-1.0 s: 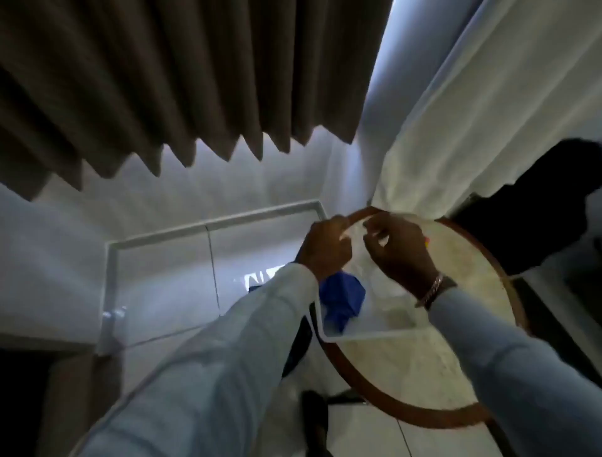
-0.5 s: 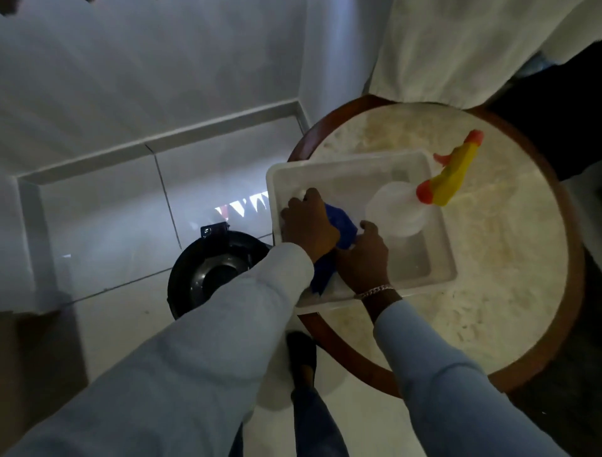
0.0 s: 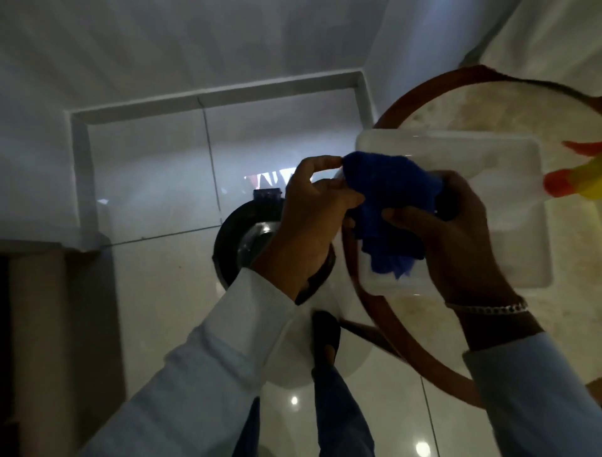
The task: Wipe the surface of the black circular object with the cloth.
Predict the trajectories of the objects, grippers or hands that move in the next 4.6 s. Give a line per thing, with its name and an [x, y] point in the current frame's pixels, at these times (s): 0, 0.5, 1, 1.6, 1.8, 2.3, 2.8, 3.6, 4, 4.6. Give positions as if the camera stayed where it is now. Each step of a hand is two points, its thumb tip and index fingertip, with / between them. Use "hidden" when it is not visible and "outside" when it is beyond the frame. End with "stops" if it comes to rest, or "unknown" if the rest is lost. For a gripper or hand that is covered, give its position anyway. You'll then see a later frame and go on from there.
blue cloth: [390, 205] [272, 243] [244, 238] [253, 236] [254, 237] [282, 251] [284, 248] [257, 236] [286, 233] [264, 268]
left hand: [357, 198]/[342, 163] [238, 259]/[212, 219] [242, 288]/[227, 227] [242, 289]/[229, 228] [245, 291]/[237, 225] [245, 291]/[238, 225] [244, 291]/[237, 225] [246, 290]/[237, 225] [246, 291]/[239, 226] [246, 274]/[237, 240]
right hand: [385, 215]/[407, 185] [280, 229]/[289, 209] [231, 251]/[235, 226] [236, 247]/[250, 219] [238, 253]/[245, 226] [265, 261]/[277, 239] [276, 260]/[283, 238] [243, 251]/[249, 226] [280, 245]/[288, 223] [271, 263]/[287, 249]

